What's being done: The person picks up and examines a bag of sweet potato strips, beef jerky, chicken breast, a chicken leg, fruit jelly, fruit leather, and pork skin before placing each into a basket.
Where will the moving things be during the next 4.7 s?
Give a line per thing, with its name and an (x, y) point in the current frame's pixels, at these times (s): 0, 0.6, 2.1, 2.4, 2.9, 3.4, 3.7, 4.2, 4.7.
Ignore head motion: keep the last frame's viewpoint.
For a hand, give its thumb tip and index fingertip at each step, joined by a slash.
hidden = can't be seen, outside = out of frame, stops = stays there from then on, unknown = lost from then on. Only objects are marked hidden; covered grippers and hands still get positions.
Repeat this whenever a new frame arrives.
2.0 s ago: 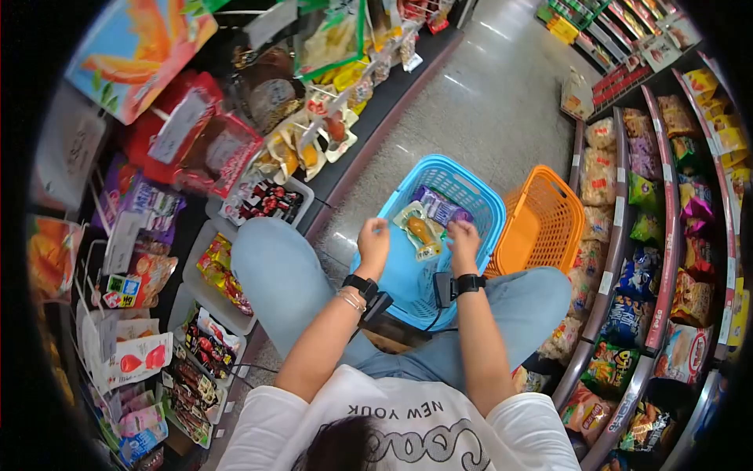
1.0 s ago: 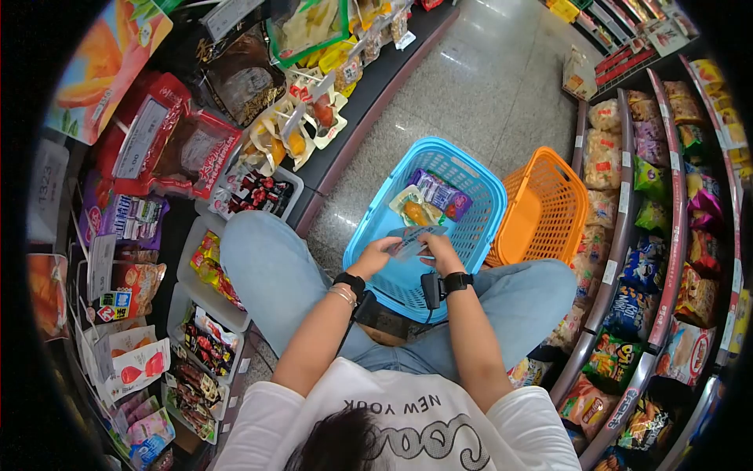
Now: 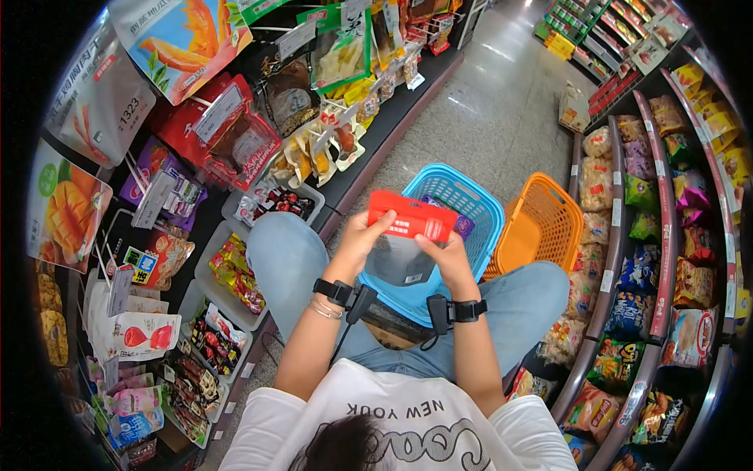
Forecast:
silver and red chicken jerky pouch: (407, 237) (396, 209) (143, 136) (106, 96) (114, 85) (112, 91) (111, 114) stops
left hand: (391, 212)/(397, 213) (399, 226)/(399, 210) (66, 149)/(66, 140) unknown
right hand: (419, 236)/(419, 225) (398, 257)/(405, 215) (66, 119)/(89, 90) unknown

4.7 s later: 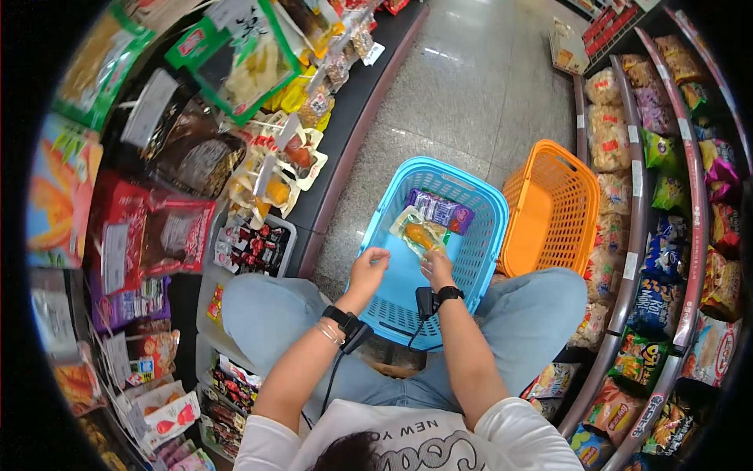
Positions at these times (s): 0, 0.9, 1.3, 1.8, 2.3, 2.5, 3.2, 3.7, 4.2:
vacuum-packed chicken leg: (419, 233) (412, 247) (403, 264) (415, 307) (404, 286) (407, 284) (410, 282) (388, 291) (307, 258)
left hand: (386, 260)/(388, 255) (390, 274)/(390, 271) (395, 281)/(391, 268) (412, 305)/(408, 291) (392, 288)/(393, 281) (396, 293)/(396, 284) (408, 309)/(406, 292) (378, 289)/(382, 281) (285, 257)/(292, 251)
right hand: (428, 252)/(429, 250) (426, 270)/(428, 271) (422, 264)/(422, 261) (423, 288)/(428, 283) (411, 312)/(408, 297) (414, 307)/(412, 298) (414, 304)/(411, 295) (391, 311)/(390, 297) (294, 243)/(296, 239)

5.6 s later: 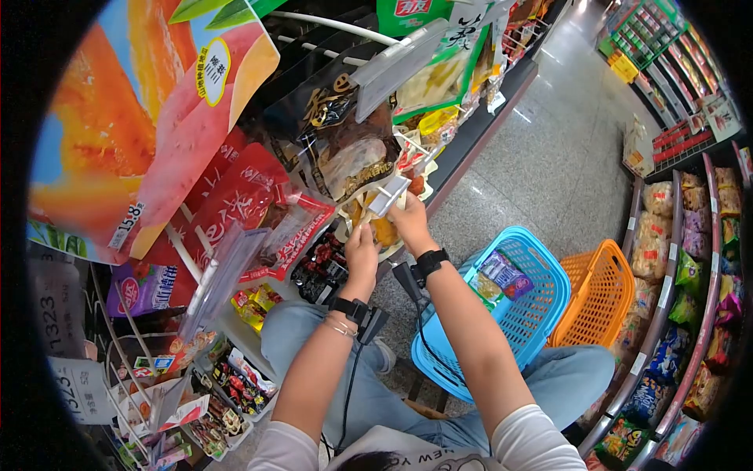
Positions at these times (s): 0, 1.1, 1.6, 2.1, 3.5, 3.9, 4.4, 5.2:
left hand: (365, 224)/(371, 219) (361, 223)/(366, 218) (361, 220)/(366, 218) (363, 217)/(371, 218) (491, 288)/(489, 282) (470, 305)/(466, 301) (467, 313)/(463, 311) (455, 339)/(454, 335)
right hand: (386, 201)/(386, 197) (379, 199)/(381, 192) (390, 198)/(391, 193) (391, 194)/(393, 195) (498, 283)/(497, 282) (516, 286)/(528, 289) (515, 280)/(519, 292) (516, 287)/(516, 288)

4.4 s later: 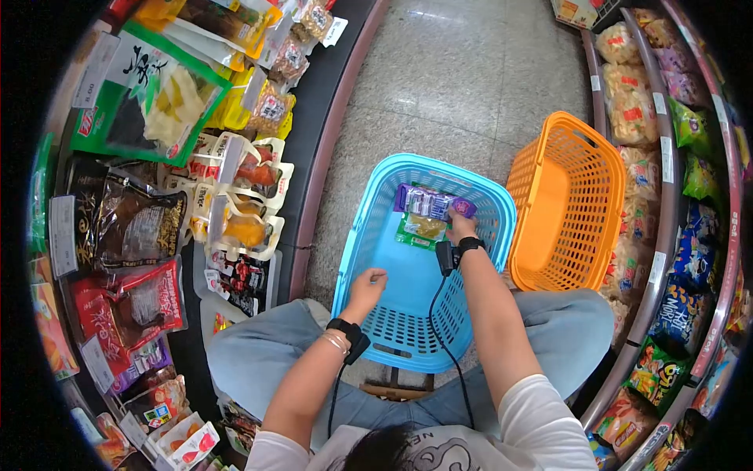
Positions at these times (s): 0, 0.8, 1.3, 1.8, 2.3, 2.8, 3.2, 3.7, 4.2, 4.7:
purple fruit snack packet: (434, 204) (430, 206) (430, 211) (431, 206) (421, 232) (405, 240) (381, 300) (328, 404) (314, 444) (271, 452)
left hand: (385, 277)/(384, 274) (373, 313)/(375, 307) (369, 332)/(371, 324) (389, 309)/(392, 303) (386, 310)/(389, 304) (381, 310)/(381, 302) (372, 313)/(355, 300) (306, 412)/(304, 403) (288, 458)/(259, 438) outside/(243, 448)
right hand: (450, 208)/(468, 218) (449, 219)/(452, 218) (433, 230)/(439, 217) (418, 221)/(437, 192) (439, 248)/(451, 237) (408, 272)/(410, 273) (395, 289)/(389, 284) (344, 422)/(343, 417) (315, 460)/(325, 457) (268, 465)/(266, 469)

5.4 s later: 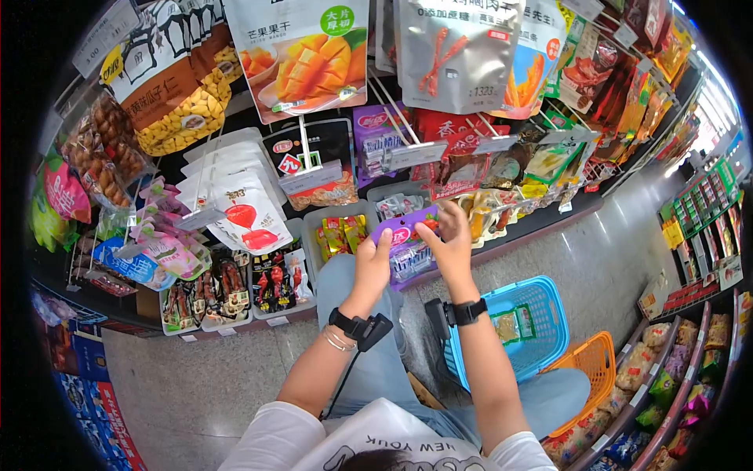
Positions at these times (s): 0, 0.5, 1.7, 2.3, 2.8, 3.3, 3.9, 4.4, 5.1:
purple fruit snack packet: (411, 247) (398, 188) (409, 177) (394, 157) (387, 169) stops
left hand: (386, 229)/(399, 231) (384, 162)/(393, 167) (388, 152)/(395, 154) (381, 135)/(385, 138) (394, 222)/(386, 216) (493, 314)/(492, 315) (480, 314)/(476, 316) (480, 313)/(475, 317) (483, 320)/(479, 323)
right hand: (418, 228)/(440, 203) (412, 159)/(418, 153) (419, 150)/(426, 144) (408, 139)/(420, 140) (433, 232)/(434, 231) (505, 337)/(502, 337) (520, 327)/(527, 341) (522, 327)/(523, 337) (524, 316)/(523, 319)

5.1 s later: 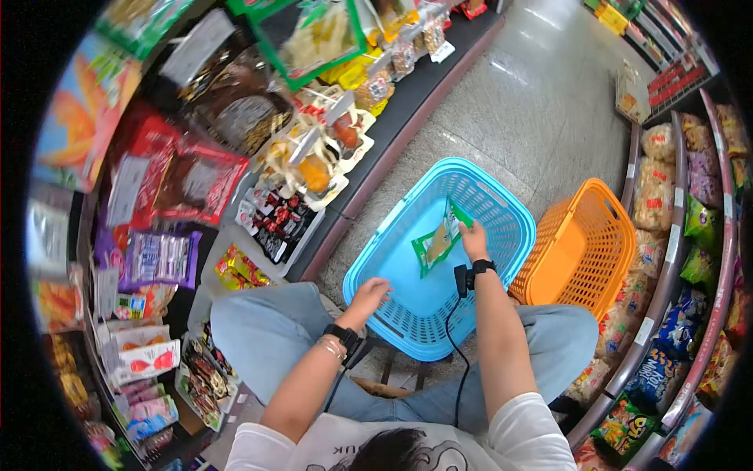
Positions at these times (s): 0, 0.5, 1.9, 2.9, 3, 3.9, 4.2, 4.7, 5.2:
green pork skin packet: (441, 239) (397, 301) (290, 340) (299, 343) (300, 341) (304, 351) (308, 351) (306, 354) (297, 352)
left hand: (386, 284)/(390, 283) (379, 303)/(355, 276) (303, 371)/(304, 350) (316, 377)/(312, 355) (317, 377)/(314, 354) (322, 385)/(317, 362) (325, 382)/(319, 354) (319, 385)/(318, 362) (303, 379)/(304, 360)
right hand: (460, 223)/(464, 225) (429, 273)/(424, 263) (326, 381)/(325, 364) (329, 382)/(328, 361) (332, 378)/(332, 358) (339, 384)/(340, 363) (346, 379)/(347, 360) (345, 381)/(345, 365) (339, 380)/(341, 365)

